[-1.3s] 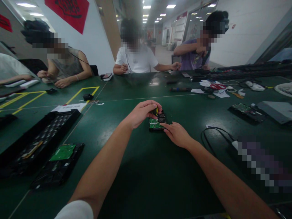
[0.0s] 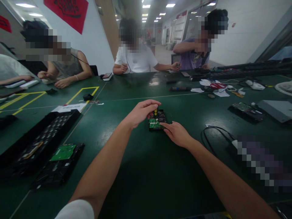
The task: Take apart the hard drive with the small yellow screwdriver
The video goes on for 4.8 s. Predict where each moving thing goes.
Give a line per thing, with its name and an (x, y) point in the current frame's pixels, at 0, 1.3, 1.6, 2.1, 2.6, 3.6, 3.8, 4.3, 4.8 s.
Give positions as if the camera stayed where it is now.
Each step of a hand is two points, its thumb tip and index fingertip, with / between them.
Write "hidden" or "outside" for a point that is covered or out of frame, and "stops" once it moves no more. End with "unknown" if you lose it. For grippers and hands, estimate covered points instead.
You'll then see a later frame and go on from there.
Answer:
left hand: (158, 106)/(161, 105) (157, 105)/(160, 109) (156, 103)/(159, 107) (160, 107)/(161, 110) (157, 106)/(158, 107) (161, 108)/(160, 110) (160, 107)/(158, 108) (158, 107)/(155, 106) (157, 106)/(159, 107)

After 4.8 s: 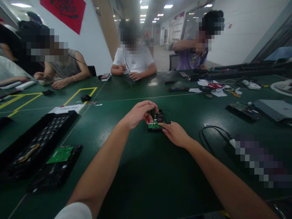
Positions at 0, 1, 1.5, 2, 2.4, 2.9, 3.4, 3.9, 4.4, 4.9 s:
left hand: (155, 106)/(157, 108) (155, 105)/(156, 106) (155, 105)/(156, 106) (155, 105)/(156, 106) (156, 105)/(158, 108) (157, 108)/(156, 109) (154, 105)/(158, 106) (161, 109)/(162, 112) (157, 107)/(157, 109) (154, 106)/(157, 106)

